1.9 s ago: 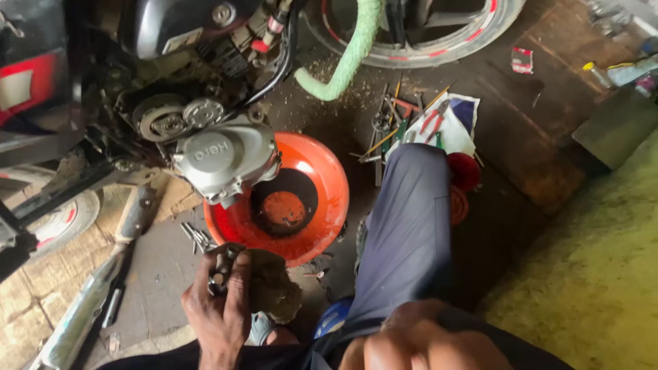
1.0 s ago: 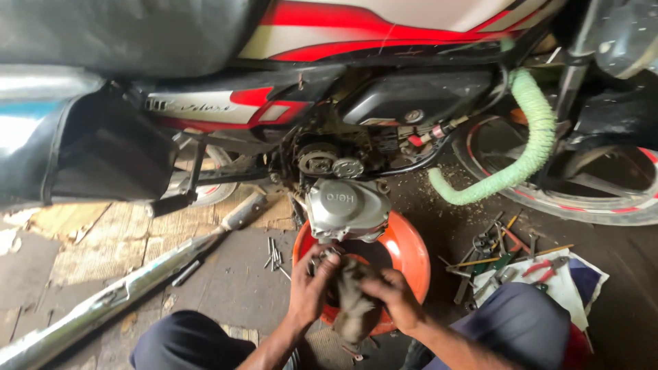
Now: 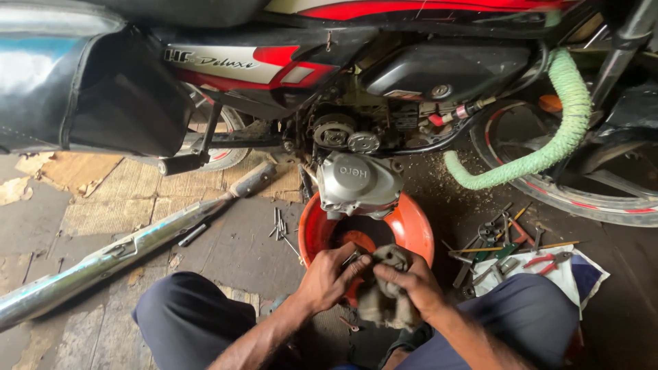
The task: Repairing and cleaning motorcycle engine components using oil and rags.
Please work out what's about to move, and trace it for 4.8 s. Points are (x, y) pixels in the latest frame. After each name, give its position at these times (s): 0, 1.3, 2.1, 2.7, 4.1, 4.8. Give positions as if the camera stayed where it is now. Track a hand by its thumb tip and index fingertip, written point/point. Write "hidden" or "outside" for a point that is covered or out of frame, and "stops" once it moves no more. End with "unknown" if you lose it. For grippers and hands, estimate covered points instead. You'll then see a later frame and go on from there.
steel shaft with lever arm: hidden (330, 265) (344, 268) (348, 261) (386, 237) (362, 256)
flat metal bracket with hole: (353, 258) (316, 228) (330, 241) (302, 233) (349, 268) (316, 250)
left hand: (368, 264)/(355, 265) (328, 225)/(339, 235) (339, 238)/(345, 242) (315, 230)/(318, 225) (359, 270)/(363, 257) (340, 249)/(347, 250)
right hand: (379, 268)/(375, 259) (449, 317)/(431, 299) (340, 287)/(342, 254) (362, 280)/(350, 280) (402, 259)/(386, 260) (378, 272)/(378, 264)

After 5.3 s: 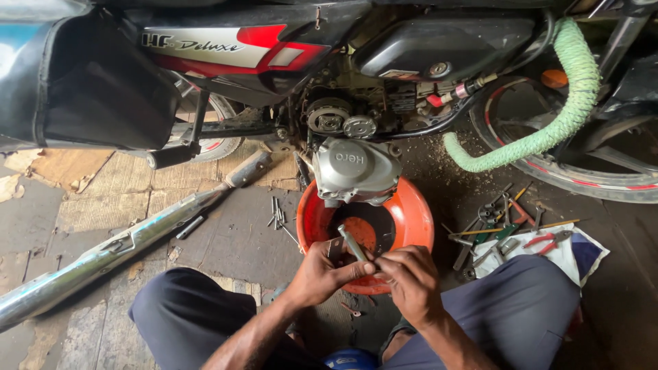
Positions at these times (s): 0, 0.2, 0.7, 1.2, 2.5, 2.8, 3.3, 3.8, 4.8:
steel shaft with lever arm: (358, 252) (358, 259) (366, 261) (378, 263) (392, 288) (391, 289) (388, 291) (388, 287) (379, 291)
flat metal bracket with hole: (333, 252) (332, 254) (309, 230) (322, 247) (338, 264) (337, 264) (337, 262) (348, 277) (363, 276)
left hand: (369, 268)/(369, 261) (364, 274)/(366, 269) (332, 230)/(343, 226) (351, 251)/(354, 250) (370, 273)/(376, 283) (370, 275)/(376, 281) (367, 278)/(375, 277) (373, 285)/(379, 267) (373, 287)/(367, 278)
right hand: (378, 266)/(379, 261) (377, 274)/(376, 265) (387, 269)/(379, 268) (374, 275)/(381, 255) (390, 294)/(395, 275) (386, 294)/(392, 277) (380, 301)/(388, 278) (382, 285)/(389, 270) (371, 288)/(382, 275)

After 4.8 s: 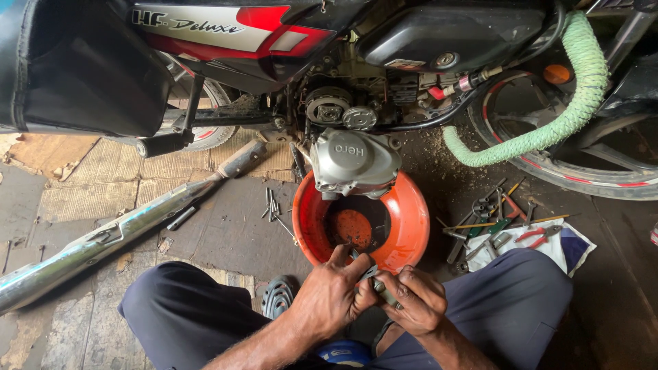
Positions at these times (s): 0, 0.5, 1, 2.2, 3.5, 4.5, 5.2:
steel shaft with lever arm: (378, 286) (379, 288) (385, 287) (393, 283) (396, 282) (396, 289) (396, 288)
flat metal bracket with hole: (363, 270) (364, 270) (365, 269) (361, 285) (354, 279) (365, 298) (366, 298)
left hand: (373, 281)/(367, 273) (370, 282)/(373, 266) (368, 284)/(375, 257) (380, 288)/(374, 288) (372, 285)/(375, 277) (352, 299)/(378, 268) (352, 299)/(381, 268)
right hand: (370, 282)/(382, 269) (375, 283)/(383, 270) (377, 287)/(386, 271) (384, 289)/(384, 271) (389, 293)/(393, 273) (392, 295)/(399, 277) (392, 291)/(396, 272)

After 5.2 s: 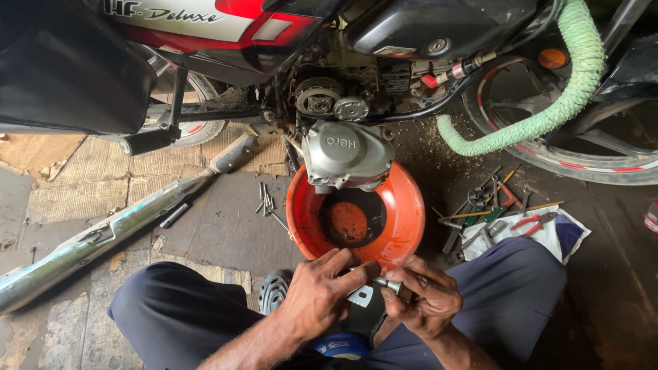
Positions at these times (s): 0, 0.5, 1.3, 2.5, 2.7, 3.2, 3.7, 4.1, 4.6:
steel shaft with lever arm: (392, 285) (389, 285) (369, 281) (356, 259) (355, 260) (353, 262) (345, 262) (344, 263) (349, 273)
flat metal bracket with hole: (361, 295) (356, 290) (346, 284) (361, 287) (359, 289) (357, 292) (361, 299) (371, 309) (380, 311)
left hand: (348, 297)/(376, 265) (357, 293)/(369, 272) (348, 295)/(362, 267) (363, 301)/(363, 268) (364, 302)/(363, 272) (366, 304)/(368, 277) (365, 303)/(356, 272) (358, 291)/(370, 284) (364, 300)/(374, 289)
right hand: (387, 287)/(392, 268) (382, 287)/(388, 267) (364, 283)/(372, 270) (367, 285)/(376, 273) (365, 288)/(376, 275) (364, 291)/(374, 278) (374, 299)/(379, 278) (379, 298)/(369, 283) (368, 285)/(371, 296)

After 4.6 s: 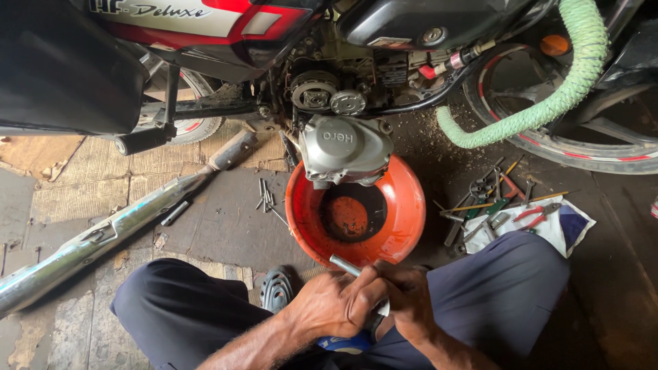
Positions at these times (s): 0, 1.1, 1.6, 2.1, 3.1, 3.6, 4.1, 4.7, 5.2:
steel shaft with lever arm: (352, 269) (368, 271) (365, 282) (359, 284) (365, 296) (352, 265) (390, 229) (410, 232) (418, 241)
flat metal bracket with hole: (382, 307) (335, 258) (330, 260) (326, 260) (325, 267) (319, 239) (353, 267) (378, 266) (371, 267)
left hand: (367, 296)/(376, 285) (325, 266)/(347, 250) (333, 267)/(347, 257) (338, 266)/(352, 261) (333, 267)/(355, 271) (347, 242)/(349, 227) (370, 262)/(355, 253) (387, 267)/(372, 230) (389, 267)/(378, 251)
right hand: (371, 281)/(374, 292) (386, 269)/(388, 299) (380, 274)/(386, 312) (377, 283)/(371, 324) (375, 286)/(378, 334) (365, 271)/(346, 296) (389, 241)/(369, 244) (400, 241)/(385, 228) (405, 244)/(394, 233)

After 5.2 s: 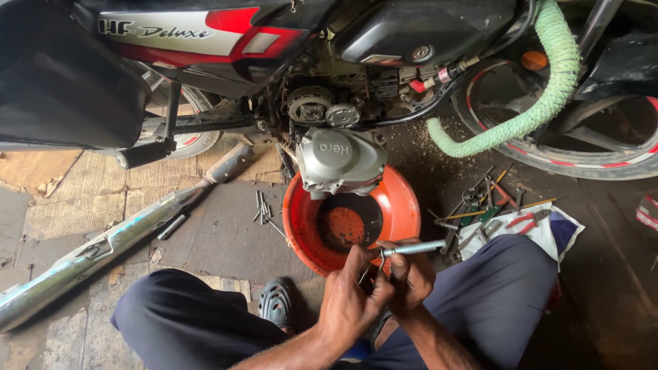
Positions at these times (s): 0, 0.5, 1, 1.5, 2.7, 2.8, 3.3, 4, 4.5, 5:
steel shaft with lever arm: (409, 249) (407, 256) (411, 271) (417, 258) (415, 269) (410, 270) (404, 267) (396, 263) (362, 239) (373, 251)
flat metal bracket with hole: (365, 275) (360, 275) (359, 285) (376, 300) (299, 231) hidden hidden hidden (315, 245) (333, 262)
left hand: (383, 274)/(372, 259) (376, 280)/(373, 261) (373, 289)/(371, 272) (398, 303)/(381, 272) (307, 231)/(298, 236) (311, 238)/(303, 244) (330, 298)/(328, 298) (349, 267)/(349, 263) (335, 238)/(348, 255) (341, 249)/(358, 282)
right hand: (397, 252)/(386, 241) (393, 257)/(385, 249) (389, 268)/(389, 251) (404, 274)/(391, 264) (430, 231)/(420, 247) (425, 233)/(417, 247) (415, 236)/(400, 234) (405, 246)/(392, 237) (363, 257)/(348, 242) (367, 269)/(356, 263)

